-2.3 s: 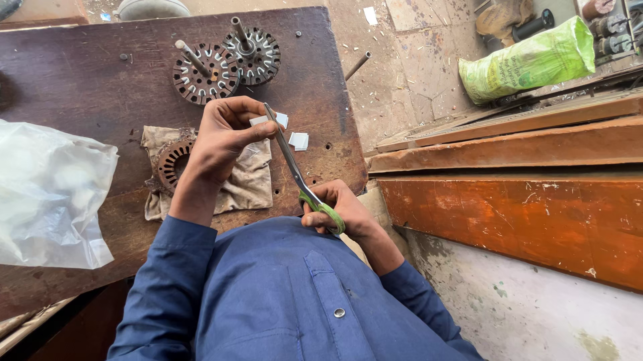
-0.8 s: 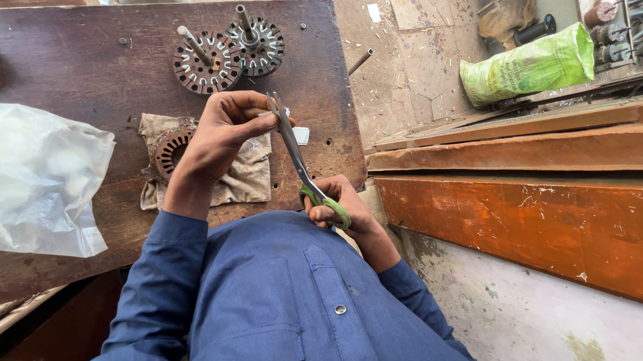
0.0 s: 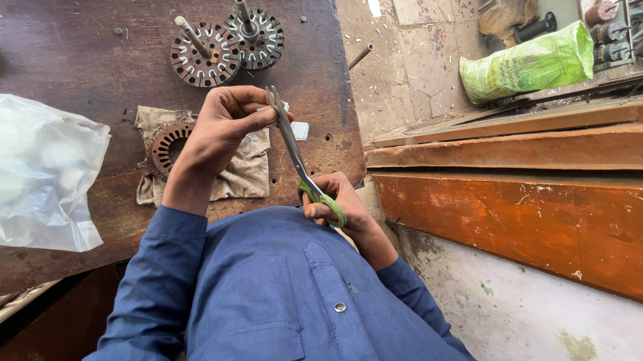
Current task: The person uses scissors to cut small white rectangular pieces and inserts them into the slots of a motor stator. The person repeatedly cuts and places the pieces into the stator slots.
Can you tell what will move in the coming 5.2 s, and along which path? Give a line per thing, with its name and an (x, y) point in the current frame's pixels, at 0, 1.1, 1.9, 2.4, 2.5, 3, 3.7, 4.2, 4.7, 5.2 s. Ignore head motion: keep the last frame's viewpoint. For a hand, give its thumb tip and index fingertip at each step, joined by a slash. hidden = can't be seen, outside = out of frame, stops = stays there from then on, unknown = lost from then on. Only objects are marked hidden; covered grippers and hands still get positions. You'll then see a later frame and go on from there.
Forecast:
green-handled scissors: (302, 173) (302, 174) (355, 176) (355, 178) (355, 178) (319, 155) (292, 162) (291, 161) (290, 169) (287, 160)
small white insulation piece: hidden hidden hidden (257, 147) (225, 150) (234, 141) (269, 87) (267, 86) (266, 90) (254, 86)
left hand: (272, 114)/(277, 103) (277, 125)/(285, 117) (288, 128)/(285, 117) (245, 160)/(261, 150) (206, 173)/(226, 153) (232, 150)/(231, 135) (256, 80)/(273, 68) (249, 83)/(267, 66) (260, 88)/(265, 62) (263, 94)/(263, 73)
right hand: (307, 214)/(307, 207) (305, 217)/(308, 211) (342, 202)/(340, 203) (341, 202)/(339, 204) (340, 203)/(339, 204) (315, 192)/(310, 190) (324, 205)/(290, 194) (321, 199)/(294, 186) (319, 204)/(282, 186) (304, 206)/(285, 200)

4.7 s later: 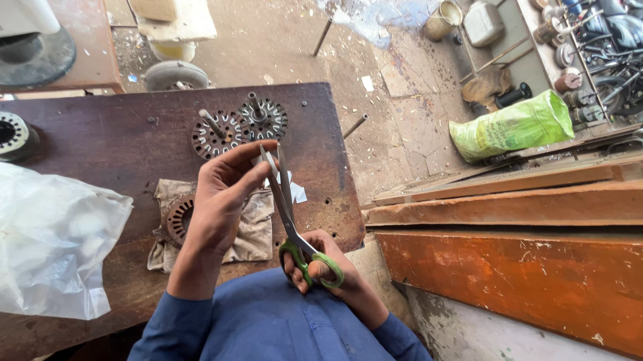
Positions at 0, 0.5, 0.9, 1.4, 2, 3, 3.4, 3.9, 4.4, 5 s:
small white insulation piece: (271, 163) (261, 160) (257, 160) (254, 160) (252, 162) (252, 162) (256, 171) (260, 171) (261, 173) (263, 175)
left hand: (266, 162)/(272, 140) (268, 167)/(269, 149) (267, 164)/(266, 146) (263, 168)/(243, 136) (260, 166)/(242, 137) (262, 164)/(242, 143) (269, 175)/(259, 153) (272, 177)/(270, 165) (271, 178)/(270, 174) (274, 176)/(271, 174)
right hand: (318, 264)/(284, 245) (303, 266)/(286, 259) (299, 268)/(286, 258) (296, 271)/(285, 261) (291, 269)/(288, 262) (290, 267)/(289, 261) (295, 270)/(290, 260) (294, 267)/(291, 260) (292, 268)/(292, 258) (288, 264)/(294, 256)

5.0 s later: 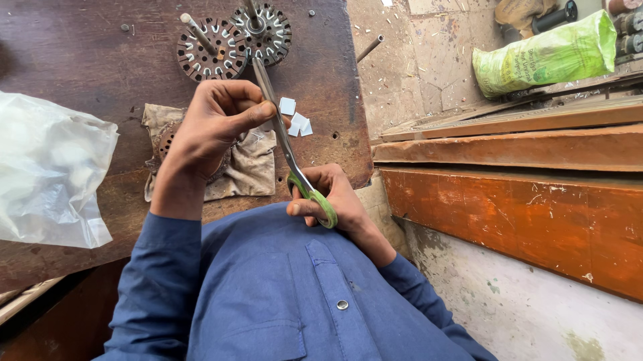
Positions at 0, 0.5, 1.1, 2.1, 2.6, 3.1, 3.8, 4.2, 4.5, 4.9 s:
green-handled scissors: (292, 164) (316, 158) (299, 171) (297, 169) (296, 168) (294, 168) (292, 170) (289, 170) (301, 171) (338, 166)
left hand: (272, 110)/(269, 107) (261, 112)/(267, 96) (265, 106)/(277, 84) (273, 116)/(267, 60) (272, 117)/(265, 61) (270, 114)/(258, 66) (263, 113)/(237, 76) (263, 114)/(245, 72) (263, 112)/(254, 66) (250, 97)/(240, 65)
right hand: (290, 210)/(296, 201) (333, 202)/(309, 196) (313, 219)/(302, 210) (312, 214)/(302, 212) (309, 216)/(303, 210) (306, 216)/(300, 210) (304, 221)/(301, 214) (297, 222)/(300, 213) (324, 225)/(303, 213) (348, 201)/(324, 195)

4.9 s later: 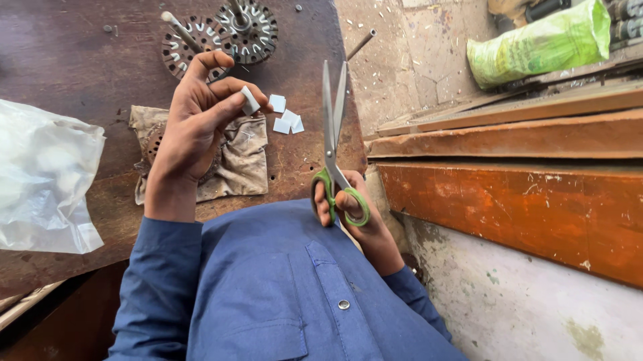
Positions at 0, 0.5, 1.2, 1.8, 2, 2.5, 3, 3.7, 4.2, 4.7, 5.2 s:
green-handled scissors: (332, 162) (348, 174) (328, 160) (317, 160) (315, 162) (318, 158) (305, 158) (304, 161) stops
small white insulation piece: hidden hidden (284, 94) (290, 82) (289, 79) (282, 76) (273, 73) (272, 84) (270, 84) (266, 85) (265, 86)
left hand: (240, 96)/(229, 63) (264, 106)/(261, 91) (285, 100)/(283, 84) (293, 90)/(286, 62) (291, 90)/(278, 42) (276, 77)/(268, 64) (274, 81)/(276, 61) (281, 88)/(285, 77) (279, 88)/(284, 83) stops
right hand: (343, 199)/(319, 193) (335, 187)/(334, 192) (324, 193)/(318, 192) (316, 201)/(309, 196) (315, 206)/(309, 201) (320, 198)/(311, 194) (306, 205)/(302, 201) stops

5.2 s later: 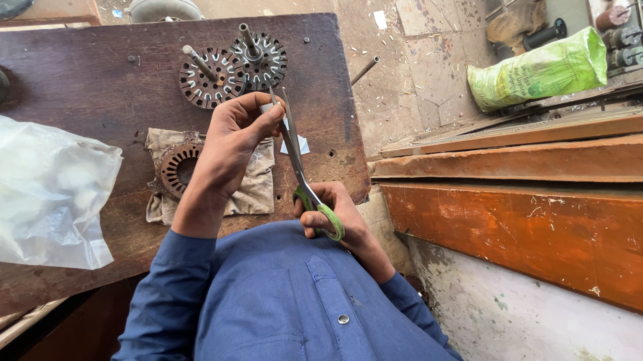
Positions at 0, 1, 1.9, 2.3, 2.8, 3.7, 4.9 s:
green-handled scissors: (300, 176) (299, 179) (299, 180) (300, 182) (300, 180) (342, 176) (324, 180)
small white insulation piece: (269, 108) (268, 109) hidden hidden hidden (256, 126) hidden
left hand: (279, 110)/(285, 109) (279, 113)/(283, 111) (272, 113)/(279, 113) (275, 115)/(285, 115) (276, 118)/(286, 121) (254, 130)/(262, 119) (282, 114)/(284, 95)
right hand: (303, 220)/(299, 213) (303, 220)/(300, 217) (303, 223)/(301, 218) (308, 227)/(303, 221) (309, 226)/(303, 220) (334, 209)/(330, 207) (318, 215)/(315, 212)

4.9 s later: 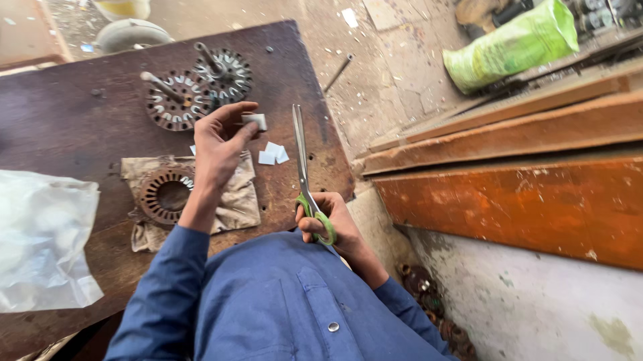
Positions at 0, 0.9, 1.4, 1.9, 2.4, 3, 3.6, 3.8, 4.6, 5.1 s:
green-handled scissors: (304, 187) (287, 191) (286, 195) (283, 195) (283, 195) (283, 197) (281, 196) stops
small white insulation piece: (255, 122) (252, 128) (248, 132) (243, 132) (244, 132) (241, 132) (239, 131) (241, 132) (246, 151) (247, 150)
left hand: (257, 126)/(257, 107) (262, 135)/(237, 105) (256, 138)/(230, 110) (251, 137)/(225, 110) (250, 136)/(223, 110) (250, 137)/(221, 111) (249, 138)/(246, 115) (247, 138)/(249, 122) (240, 143)/(250, 131) (240, 138)/(247, 129)
right hand: (301, 223)/(300, 220) (301, 237)/(290, 228) (296, 244)/(289, 230) (294, 244)/(290, 233) (293, 244)/(290, 234) (290, 244)/(289, 235) (291, 248)/(288, 235) (295, 247)/(288, 234) (294, 248)/(286, 237) (290, 244)/(289, 235)

